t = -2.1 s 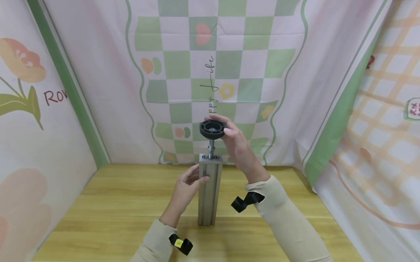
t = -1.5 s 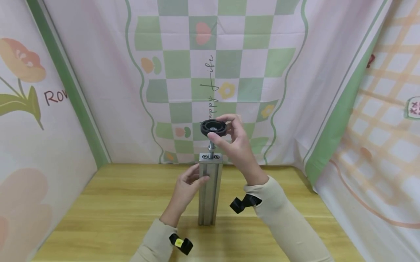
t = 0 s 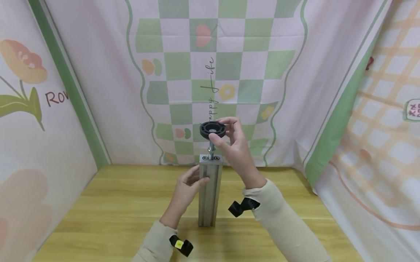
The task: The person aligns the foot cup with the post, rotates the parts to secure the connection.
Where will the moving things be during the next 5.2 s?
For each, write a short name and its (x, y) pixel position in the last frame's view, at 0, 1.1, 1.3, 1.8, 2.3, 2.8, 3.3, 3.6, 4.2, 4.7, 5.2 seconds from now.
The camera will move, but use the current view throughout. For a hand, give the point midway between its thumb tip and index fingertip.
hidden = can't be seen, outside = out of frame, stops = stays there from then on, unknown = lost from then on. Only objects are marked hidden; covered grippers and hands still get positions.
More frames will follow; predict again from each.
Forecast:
right hand: (224, 129) (225, 124) (226, 127) (223, 128) (227, 120) (226, 124) (227, 129) (224, 129) (225, 121) (226, 124) (226, 129)

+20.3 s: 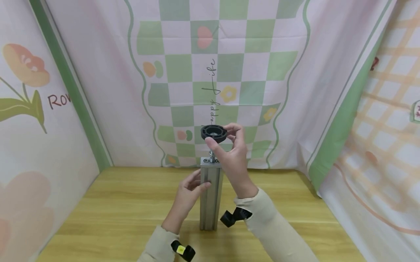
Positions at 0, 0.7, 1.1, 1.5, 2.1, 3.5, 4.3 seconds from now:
right hand: (224, 133) (228, 126) (229, 129) (229, 133) (224, 131) (228, 132) (228, 127)

